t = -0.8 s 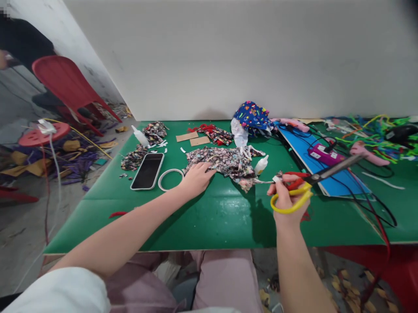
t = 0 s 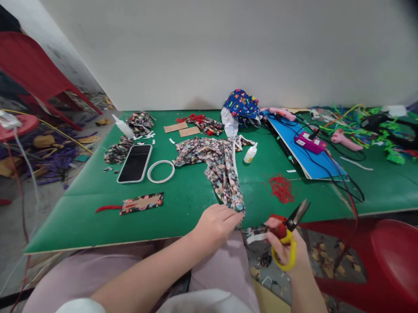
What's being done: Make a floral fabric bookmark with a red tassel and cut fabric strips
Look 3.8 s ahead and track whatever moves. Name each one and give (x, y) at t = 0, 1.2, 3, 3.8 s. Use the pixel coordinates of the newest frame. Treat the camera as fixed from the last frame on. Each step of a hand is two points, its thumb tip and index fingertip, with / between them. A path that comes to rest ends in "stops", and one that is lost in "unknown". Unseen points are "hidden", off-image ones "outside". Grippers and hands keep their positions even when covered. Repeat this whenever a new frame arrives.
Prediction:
black floral fabric with white edge: (221, 167) (231, 178) (221, 172) (217, 167)
scissors with yellow and red handles: (287, 231) hidden (275, 228) (272, 242)
left hand: (238, 220)/(245, 216) (214, 194)/(217, 186) unknown

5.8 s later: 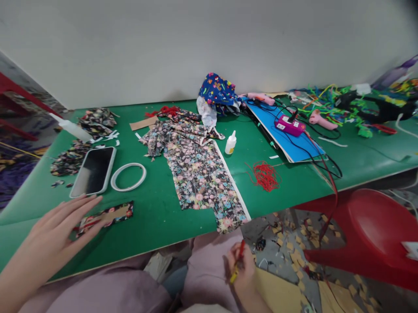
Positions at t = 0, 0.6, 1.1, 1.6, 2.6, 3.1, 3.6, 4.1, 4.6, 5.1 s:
black floral fabric with white edge: (199, 168) (196, 165) (195, 159) (192, 157) (191, 155) (190, 155) (190, 155) (193, 156) (199, 165) (199, 169)
scissors with yellow and red handles: hidden (259, 236) (235, 243) (222, 248) (219, 250) (221, 251) (222, 252) (262, 241) (285, 235) (269, 231)
left hand: (99, 219)/(101, 196) (232, 204)/(238, 199) (219, 175)/(222, 162) (215, 165)/(222, 156) (211, 165)/(217, 159) (212, 166)/(218, 160) (212, 166)/(218, 161) (212, 166)/(218, 161) (192, 183)/(199, 175) (99, 232)/(98, 205)

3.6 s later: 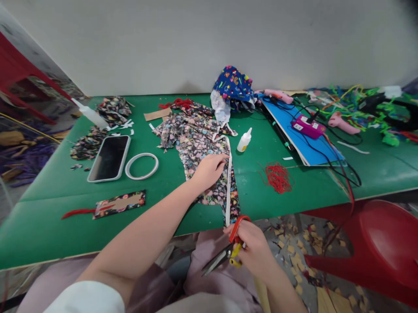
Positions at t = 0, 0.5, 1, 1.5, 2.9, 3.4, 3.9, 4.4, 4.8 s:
black floral fabric with white edge: (202, 150) (205, 151) (211, 160) (211, 165) (207, 157) stops
scissors with yellow and red handles: (231, 249) (272, 243) (297, 240) (280, 234) (242, 219) (244, 217) stops
floral cardboard bookmark with red tassel: (120, 204) (120, 204) (120, 204) (116, 208) (138, 210) stops
left hand: (224, 162)/(230, 158) (224, 163)/(230, 158) (205, 178)/(211, 171) (114, 217)/(113, 191) (200, 198)/(206, 191) (190, 184)/(197, 185) (200, 177)/(193, 164) (185, 185)/(190, 174) (192, 193)/(201, 181)
right hand: (241, 241)/(228, 240) (257, 232)/(260, 240) (275, 231)/(281, 235) (264, 232)/(268, 235) (248, 225)/(239, 217) (249, 222)/(243, 218) stops

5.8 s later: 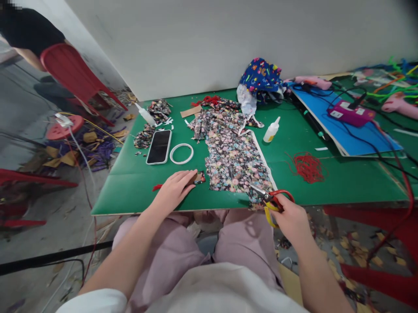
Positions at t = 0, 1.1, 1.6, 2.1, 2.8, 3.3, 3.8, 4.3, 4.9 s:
scissors with yellow and red handles: (269, 200) (289, 210) (289, 210) (297, 208) (293, 221) (285, 224) (274, 245) (290, 234) (269, 226)
floral cardboard bookmark with red tassel: (191, 180) (228, 182) stops
left hand: (194, 186)/(197, 171) (232, 188)/(237, 176) (234, 188)/(239, 176) (202, 185)/(205, 176) (201, 184)/(203, 184) (206, 186)/(208, 182) (205, 174)/(208, 167) (231, 187)/(235, 185) (237, 198)/(244, 193)
right hand: (271, 204)/(267, 199) (283, 213)/(281, 206) (281, 212)/(280, 206) (280, 205)/(281, 202) (277, 231)/(274, 219) (270, 237)/(269, 227) (259, 247)/(270, 256) (278, 244)/(281, 246) (260, 217)/(259, 240)

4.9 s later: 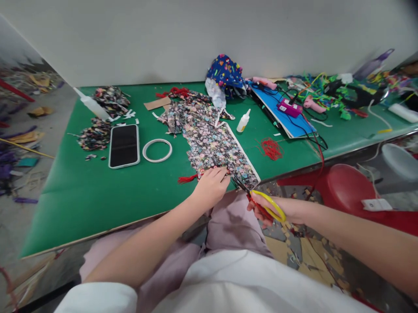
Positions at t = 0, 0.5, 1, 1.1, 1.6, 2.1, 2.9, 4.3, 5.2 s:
scissors with yellow and red handles: (257, 197) (253, 194) (253, 194) (254, 194) (249, 194) (251, 191) (250, 194) stops
left hand: (226, 183)/(230, 178) (221, 179)/(227, 171) (226, 183)/(229, 174) (227, 184)/(229, 176) (229, 195)/(229, 179) (228, 196)/(228, 180) (227, 196)/(228, 180) (227, 195)/(228, 180) (219, 180)/(224, 173)
right hand: (250, 192)/(251, 212) (247, 190)/(247, 207) (244, 189)/(250, 209) (245, 188)/(251, 209) (239, 193)/(245, 207) (244, 189)/(244, 203) (241, 189)/(243, 210) (233, 188)/(242, 207) (234, 191)/(247, 208)

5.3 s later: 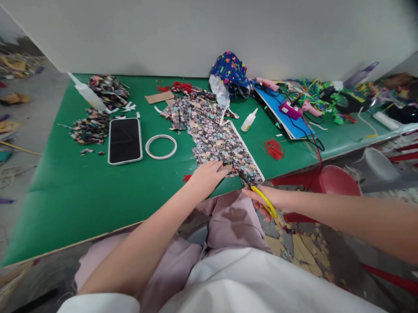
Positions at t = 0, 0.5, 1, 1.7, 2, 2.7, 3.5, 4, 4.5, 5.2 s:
scissors with yellow and red handles: (255, 191) (256, 191) (255, 187) (255, 189) (253, 189) (251, 186) (244, 186) (246, 184) (247, 183) (249, 183)
floral cardboard bookmark with red tassel: (217, 170) (218, 171) (220, 171) (185, 169) (178, 171) (175, 171) stops
left hand: (221, 175)/(229, 169) (215, 177)/(221, 172) (214, 176)/(221, 169) (172, 180)/(185, 168) (180, 179)/(179, 170) (236, 195)/(235, 176) (234, 195)/(234, 177) stops
right hand: (241, 189)/(254, 206) (244, 184)/(257, 208) (244, 177)/(254, 202) (244, 176)/(254, 203) (243, 178)/(254, 203) (242, 173)/(250, 201) (240, 173)/(247, 200) (240, 169)/(245, 198) unknown

